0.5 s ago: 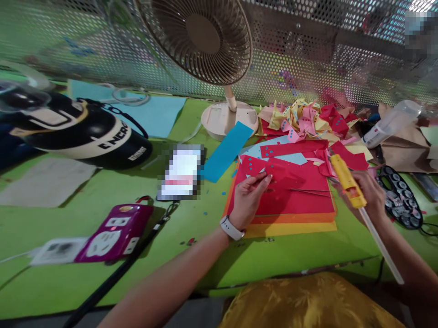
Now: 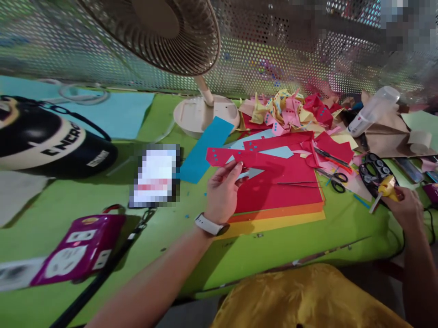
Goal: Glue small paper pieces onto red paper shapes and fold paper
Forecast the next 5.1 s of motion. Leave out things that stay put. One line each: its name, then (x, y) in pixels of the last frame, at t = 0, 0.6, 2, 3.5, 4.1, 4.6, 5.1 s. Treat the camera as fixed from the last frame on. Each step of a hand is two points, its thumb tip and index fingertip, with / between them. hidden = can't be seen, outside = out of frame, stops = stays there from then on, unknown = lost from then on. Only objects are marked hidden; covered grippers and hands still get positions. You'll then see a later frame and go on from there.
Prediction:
red paper shape with blue dots: (230, 159) (203, 146) (198, 144) (214, 151) (220, 152) (229, 154) (229, 155)
thin craft stick tool: (300, 184) (300, 184) (275, 167) (271, 133) (274, 128) (272, 153) (270, 155)
left hand: (243, 166)/(239, 162) (218, 152)/(213, 151) (212, 149)/(209, 148) (224, 155)/(223, 155) (230, 157)/(229, 157) (240, 162)/(240, 162) (241, 163)/(241, 162)
right hand: (382, 192)/(392, 188) (305, 188)/(303, 184) (265, 178)/(263, 178) (258, 134)/(260, 136) (258, 128)/(260, 130) (255, 154)/(253, 154) (253, 158)/(251, 156)

